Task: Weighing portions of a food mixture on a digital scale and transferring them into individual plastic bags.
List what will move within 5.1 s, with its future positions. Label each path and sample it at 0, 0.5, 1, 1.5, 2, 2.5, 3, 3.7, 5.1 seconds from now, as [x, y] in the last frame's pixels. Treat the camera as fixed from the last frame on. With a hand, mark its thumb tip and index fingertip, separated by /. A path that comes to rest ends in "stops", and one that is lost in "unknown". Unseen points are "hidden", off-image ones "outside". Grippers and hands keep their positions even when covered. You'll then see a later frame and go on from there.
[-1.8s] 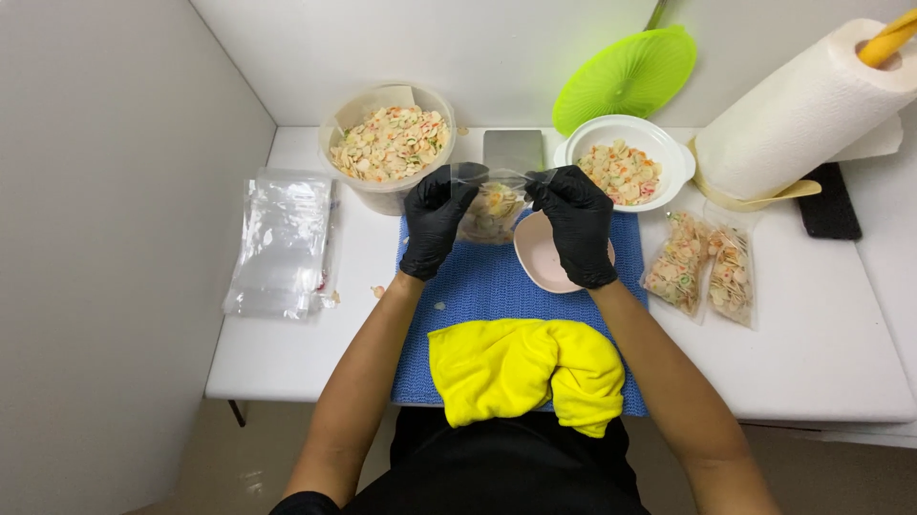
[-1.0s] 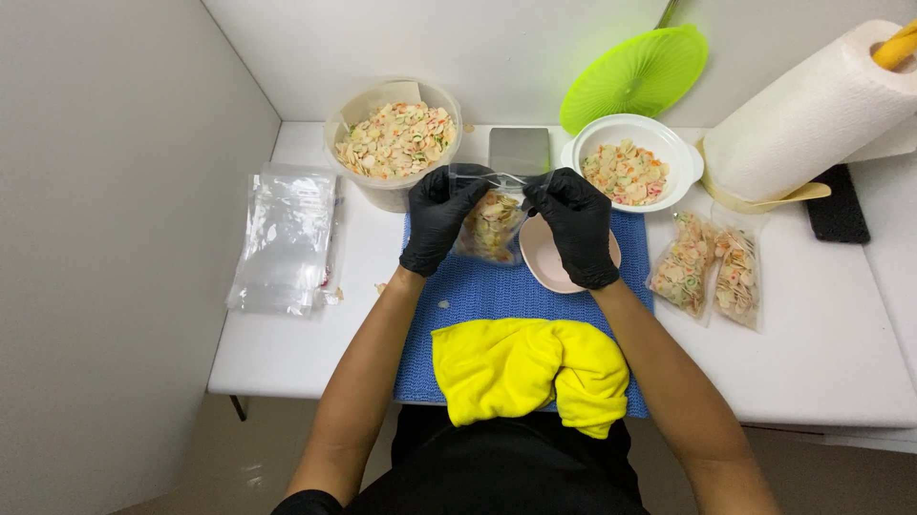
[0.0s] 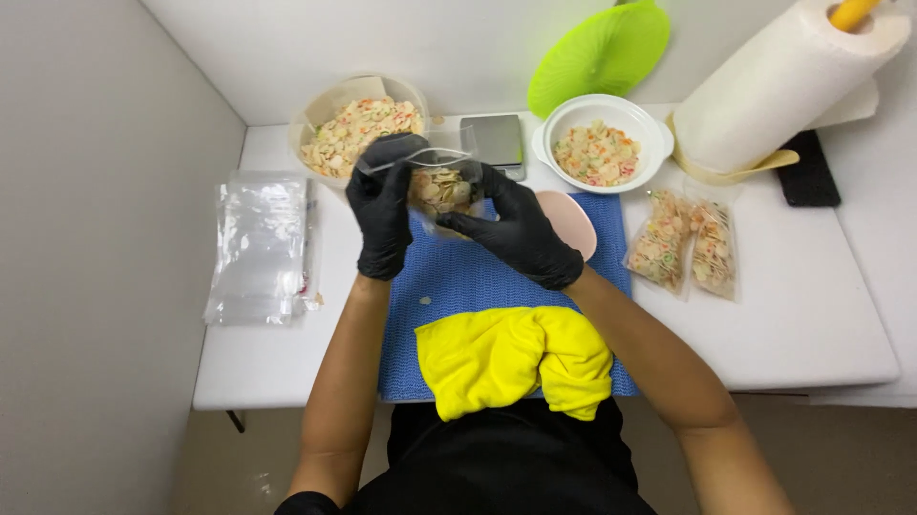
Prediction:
clear plastic bag filled with food mixture: [441, 186] [754, 224] [733, 237] [732, 240] [734, 228] [732, 245] stops
small pink bowl: [565, 226] [565, 226] [565, 226] [565, 226] [565, 226] [541, 231] [501, 216] [481, 117] [486, 118]
left hand: [409, 149]/[399, 141] [423, 359]/[427, 327] [436, 376]/[444, 349] [466, 382]/[481, 360] [473, 170]/[475, 167] [509, 221]/[509, 208] [470, 187]/[470, 174] [465, 203]/[460, 197] [396, 134]/[371, 113]
right hand: [442, 215]/[454, 176] [776, 208]/[801, 161] [756, 220]/[749, 220] [752, 227]/[770, 257] [712, 230]/[752, 218] [712, 223]/[771, 208] [521, 275]/[511, 243] [499, 149]/[497, 146] [472, 212]/[463, 193]

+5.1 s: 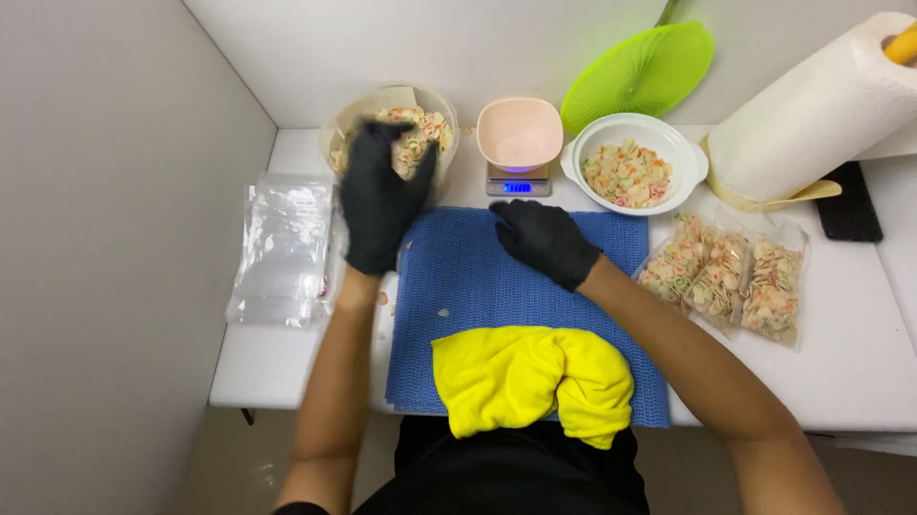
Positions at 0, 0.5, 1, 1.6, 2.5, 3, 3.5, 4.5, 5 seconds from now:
handful of food mixture: hidden hidden [408, 131] [408, 122] [391, 117] [406, 77] [548, 101] [522, 148] [522, 148]
left hand: [432, 149]/[409, 128] [440, 167]/[407, 120] [416, 150]/[410, 124] [423, 174]/[411, 126] [392, 137]/[391, 127] [406, 97]/[411, 86] [542, 118]/[547, 106] [515, 120]/[548, 110] [444, 123]/[410, 117]
right hand: [500, 229]/[491, 209] [493, 254]/[487, 237] [493, 256]/[488, 241] stops

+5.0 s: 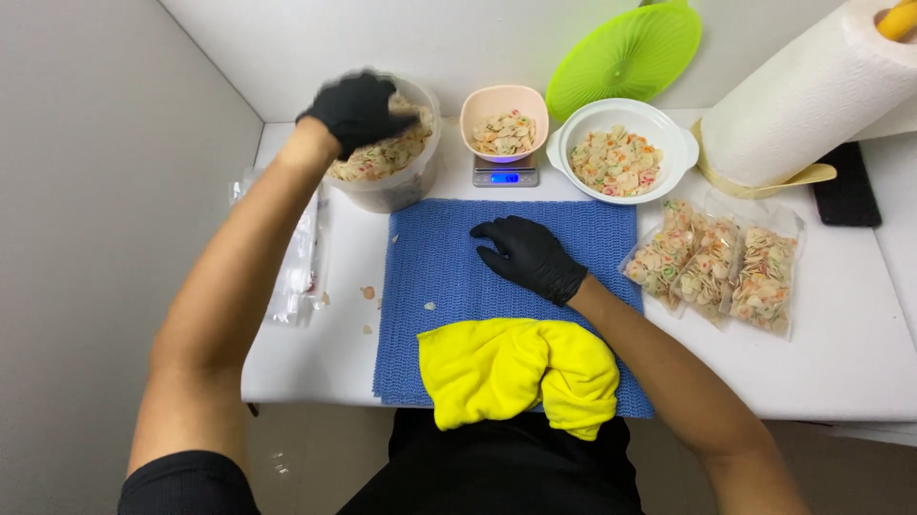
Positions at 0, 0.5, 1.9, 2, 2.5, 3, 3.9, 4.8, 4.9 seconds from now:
handful of food mixture: hidden hidden [378, 110] [376, 107] [394, 53] [520, 92] hidden hidden hidden
left hand: [424, 112]/[391, 107] [400, 147]/[393, 120] [388, 126]/[387, 106] [391, 116]/[380, 103] [406, 65]/[394, 64] [526, 101]/[521, 92] [471, 75]/[485, 62] [379, 125]/[383, 114] [372, 122]/[377, 110]

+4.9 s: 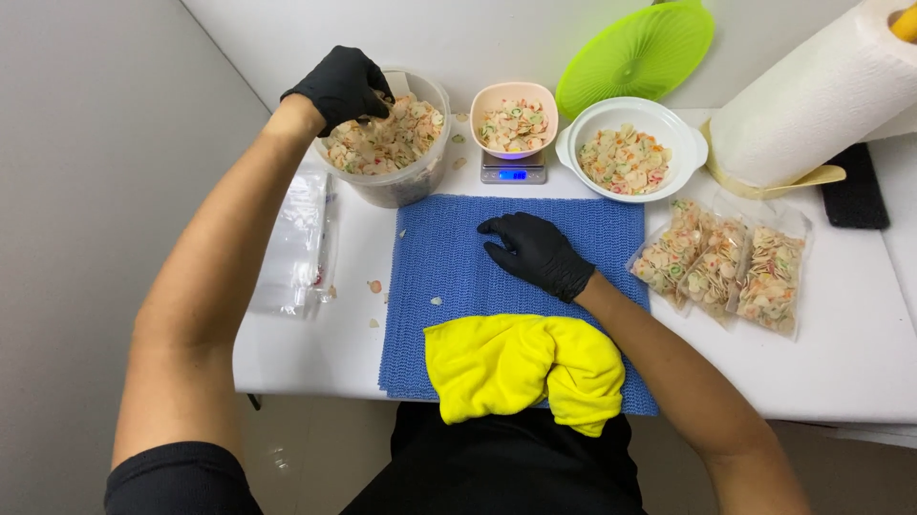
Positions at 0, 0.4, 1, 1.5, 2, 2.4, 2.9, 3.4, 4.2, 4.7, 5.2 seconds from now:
handful of food mixture: [375, 112] [375, 105] [492, 74] [515, 111] hidden hidden hidden hidden hidden hidden hidden
left hand: [382, 116]/[387, 103] [381, 116]/[382, 104] [493, 87]/[499, 70] [522, 110]/[526, 93] [506, 91]/[516, 85] [496, 85]/[508, 81] [511, 93]/[521, 83] [495, 71]/[520, 78] [499, 81]/[528, 84] [402, 99]/[411, 76] [385, 187]/[385, 164]
right hand: [485, 249]/[477, 228] [485, 249]/[478, 227] [486, 250]/[478, 229] [486, 251]/[479, 230] [486, 251]/[479, 229] [484, 250]/[477, 228] [485, 251]/[478, 228] [485, 251]/[479, 229] [485, 249]/[478, 228] [486, 249]/[478, 228] [468, 266]/[465, 249]

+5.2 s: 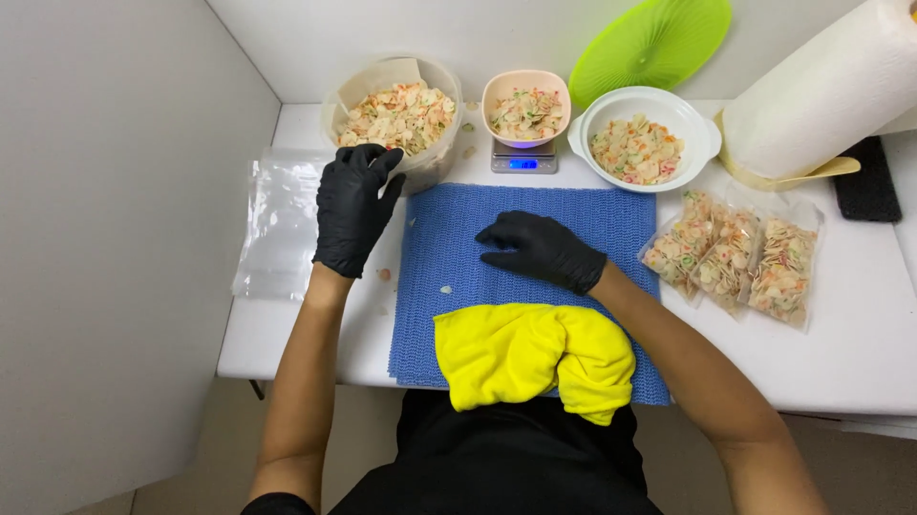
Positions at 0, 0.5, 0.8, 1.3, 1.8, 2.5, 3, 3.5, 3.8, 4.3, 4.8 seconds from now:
empty clear plastic bag: hidden hidden hidden hidden [289, 214] [474, 189] [561, 189] [550, 195] [555, 193] [562, 197] [570, 200]
left hand: [398, 176]/[398, 153] [397, 174]/[392, 155] [394, 176]/[391, 157] [389, 175]/[389, 155] [337, 215]/[271, 196] [494, 248]/[518, 220] [578, 245]/[569, 134] [576, 251]/[570, 129] [557, 246]/[581, 130] [569, 232]/[578, 149] [589, 236]/[570, 158]
right hand: [481, 257]/[478, 240] [421, 249]/[413, 244] [410, 229]/[412, 233] [447, 184]/[445, 179] [485, 221]/[483, 220] [540, 184]/[552, 211] [581, 196]/[572, 196] [575, 184]/[568, 178] [584, 209]/[588, 190] [554, 212]/[571, 192] [529, 237]/[553, 138]

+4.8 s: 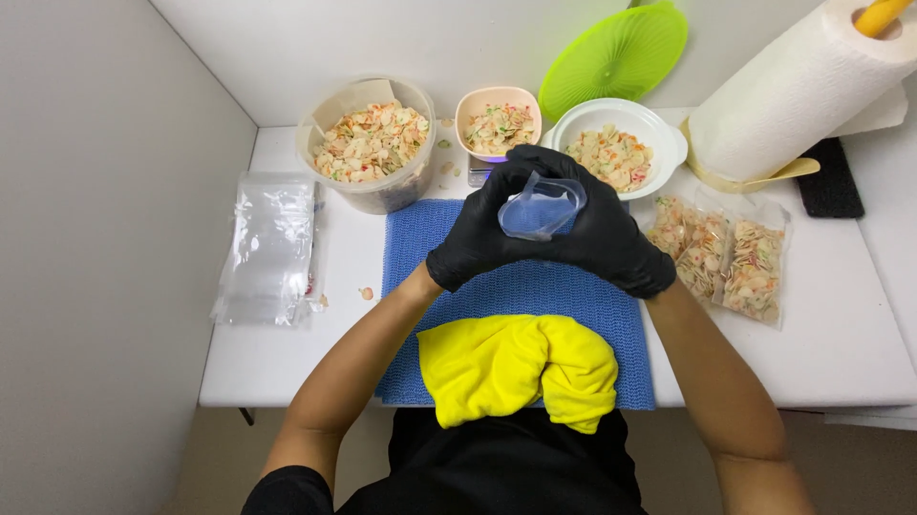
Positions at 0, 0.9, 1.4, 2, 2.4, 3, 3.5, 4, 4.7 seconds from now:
small pink bowl: [499, 123] [499, 123] [501, 124] [493, 211] [481, 216] [487, 225] stops
empty clear plastic bag: [540, 209] [600, 184] [599, 187] [609, 178] [590, 190] [572, 196] stops
left hand: [561, 243]/[538, 169] [476, 203]/[476, 187] [487, 155]/[493, 141] [472, 245]/[464, 243] [477, 252]/[463, 249] [480, 224]/[476, 217] [539, 182]/[553, 171] [484, 226]/[479, 214] [541, 155]/[551, 134]
right hand: [502, 246]/[519, 151] [561, 187]/[584, 128] [564, 192]/[588, 130] [574, 185]/[601, 131] [562, 192]/[589, 129] [531, 210]/[559, 143] stops

